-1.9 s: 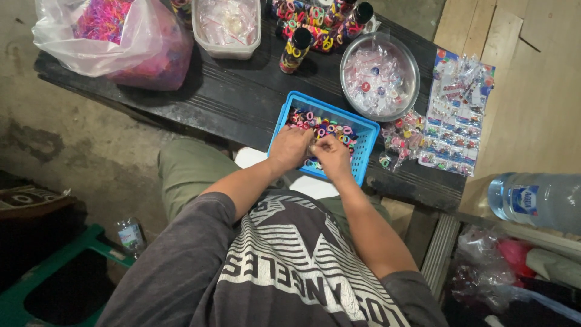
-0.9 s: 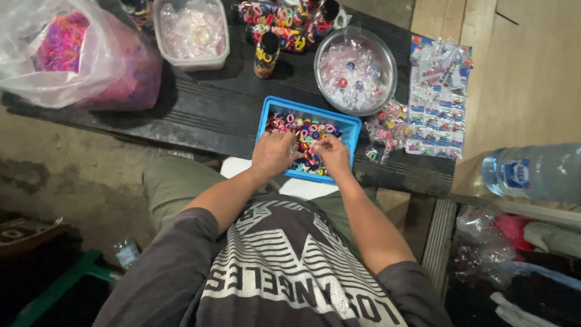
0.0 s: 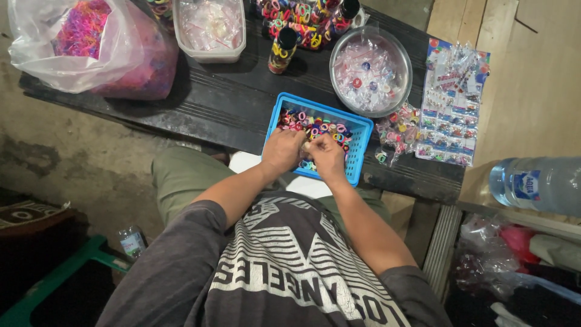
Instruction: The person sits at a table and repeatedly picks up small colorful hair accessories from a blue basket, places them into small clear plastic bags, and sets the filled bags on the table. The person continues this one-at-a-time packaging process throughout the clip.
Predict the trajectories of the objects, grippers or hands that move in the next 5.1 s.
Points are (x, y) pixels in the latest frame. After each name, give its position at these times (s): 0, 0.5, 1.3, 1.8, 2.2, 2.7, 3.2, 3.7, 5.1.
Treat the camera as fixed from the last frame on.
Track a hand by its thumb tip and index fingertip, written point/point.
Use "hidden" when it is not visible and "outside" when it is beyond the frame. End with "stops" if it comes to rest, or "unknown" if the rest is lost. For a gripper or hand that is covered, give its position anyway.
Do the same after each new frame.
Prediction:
left hand: (306, 149)/(300, 142) (302, 146)/(298, 143) (314, 150)/(300, 140) (307, 145)/(300, 142) (306, 148)/(299, 141) (303, 150)/(308, 122) (310, 158)/(309, 122) (304, 149)/(301, 140) (313, 154)/(301, 139)
right hand: (308, 144)/(311, 146) (301, 159)/(298, 152) (327, 147)/(326, 141) (326, 144)/(324, 139) (302, 148)/(299, 148) (324, 143)/(321, 139) (311, 145)/(312, 131) (296, 156)/(295, 150) (330, 141)/(331, 137)

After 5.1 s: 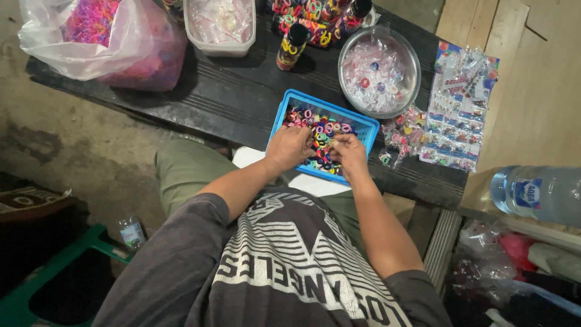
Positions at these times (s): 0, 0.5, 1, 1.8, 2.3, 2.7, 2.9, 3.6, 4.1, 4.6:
small clear plastic bag of hair ties: (310, 144) (310, 143) (319, 137) (323, 139) (322, 139) (322, 139) (322, 139) (317, 144) (425, 131) (418, 120)
left hand: (317, 155)/(306, 139) (315, 150)/(305, 138) (306, 151)/(315, 124) (310, 148)/(309, 141) (309, 151)/(309, 140) (309, 151)/(309, 140) (309, 150)/(309, 140) (315, 145)/(310, 143) (321, 145)/(317, 130) (326, 140)/(321, 127)
right hand: (335, 142)/(336, 139) (306, 146)/(306, 146) (328, 141)/(327, 135) (331, 139)/(336, 124) (329, 138)/(333, 123) (329, 138)/(333, 123) (329, 139)/(333, 124) (321, 147)/(317, 143) (425, 134)/(426, 135) (428, 122)/(435, 124)

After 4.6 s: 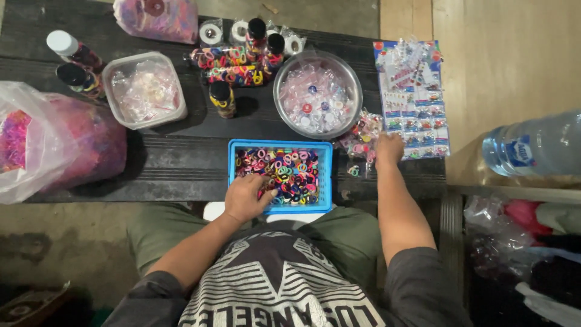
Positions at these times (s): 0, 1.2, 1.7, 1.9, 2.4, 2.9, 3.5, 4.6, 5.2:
small clear plastic bag with red label: (307, 108) (311, 106) (316, 129) (284, 173) (274, 174) (272, 184) (281, 189) (279, 185) (275, 184)
left hand: (276, 192)/(269, 179) (276, 193)/(269, 183) (278, 191)/(269, 177) (290, 187)/(286, 165) (290, 182)/(282, 167) (282, 194)/(273, 179) (288, 191)/(283, 181) (285, 198)/(278, 186) (283, 197)/(273, 189)
right hand: (381, 135)/(389, 134) (319, 118)/(318, 112) (314, 139)/(311, 147) (293, 189)/(290, 190) (286, 189)/(282, 186) (278, 193)/(270, 190) (276, 194)/(275, 195) (277, 193)/(272, 193) (281, 187)/(270, 189)

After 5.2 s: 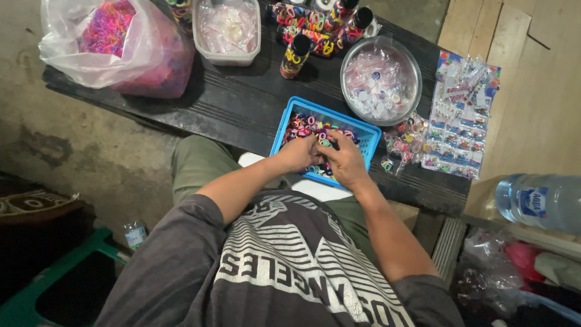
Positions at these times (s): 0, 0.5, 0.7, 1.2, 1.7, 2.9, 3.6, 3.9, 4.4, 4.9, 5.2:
left hand: (322, 162)/(313, 152) (317, 158)/(308, 146) (318, 160)/(310, 145) (313, 151)/(309, 145) (311, 156)/(308, 144) (311, 152)/(309, 144) (312, 149)/(309, 144) (313, 148)/(309, 143) (314, 146)/(309, 144) (312, 152)/(310, 143) (312, 152)/(311, 145)
right hand: (328, 150)/(317, 149) (316, 156)/(316, 152) (326, 148)/(328, 145) (320, 151)/(324, 146) (316, 158)/(310, 154) (314, 147)/(314, 149) (318, 167)/(319, 156) (331, 150)/(330, 147) (338, 146)/(339, 144) (312, 149)/(312, 150) (310, 155)/(309, 149)

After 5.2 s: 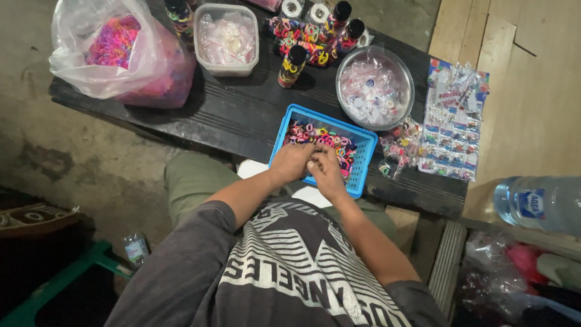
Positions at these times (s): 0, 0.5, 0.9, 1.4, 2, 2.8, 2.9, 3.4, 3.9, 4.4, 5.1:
right hand: (309, 163)/(307, 158) (327, 153)/(325, 155) (321, 166)/(323, 164) (333, 157)/(333, 153) (312, 158)/(312, 161) (311, 162)/(311, 159) (310, 162)/(312, 157) (312, 161)/(315, 163) (317, 162)/(319, 164) (325, 167)/(327, 158) (328, 162)/(325, 155)

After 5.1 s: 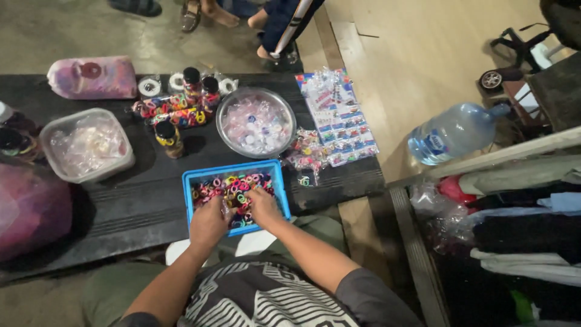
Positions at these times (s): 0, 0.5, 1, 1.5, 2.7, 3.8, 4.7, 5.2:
small clear plastic bag with red label: (226, 210) (233, 213) (236, 212) (238, 204) (239, 200) (238, 199) (228, 199) (235, 204)
left hand: (230, 213)/(221, 205) (234, 212)/(227, 211) (236, 212)/(229, 210) (239, 216)/(231, 191) (238, 211)/(244, 196) (248, 215)/(240, 201) (239, 204)/(226, 200) (240, 204)/(228, 198)
right hand: (252, 202)/(245, 197) (257, 204)/(253, 198) (238, 209)/(240, 208) (250, 201)/(246, 195) (245, 194)/(249, 192) (235, 201)/(236, 209) (253, 193)/(252, 188) (238, 200)/(240, 197)

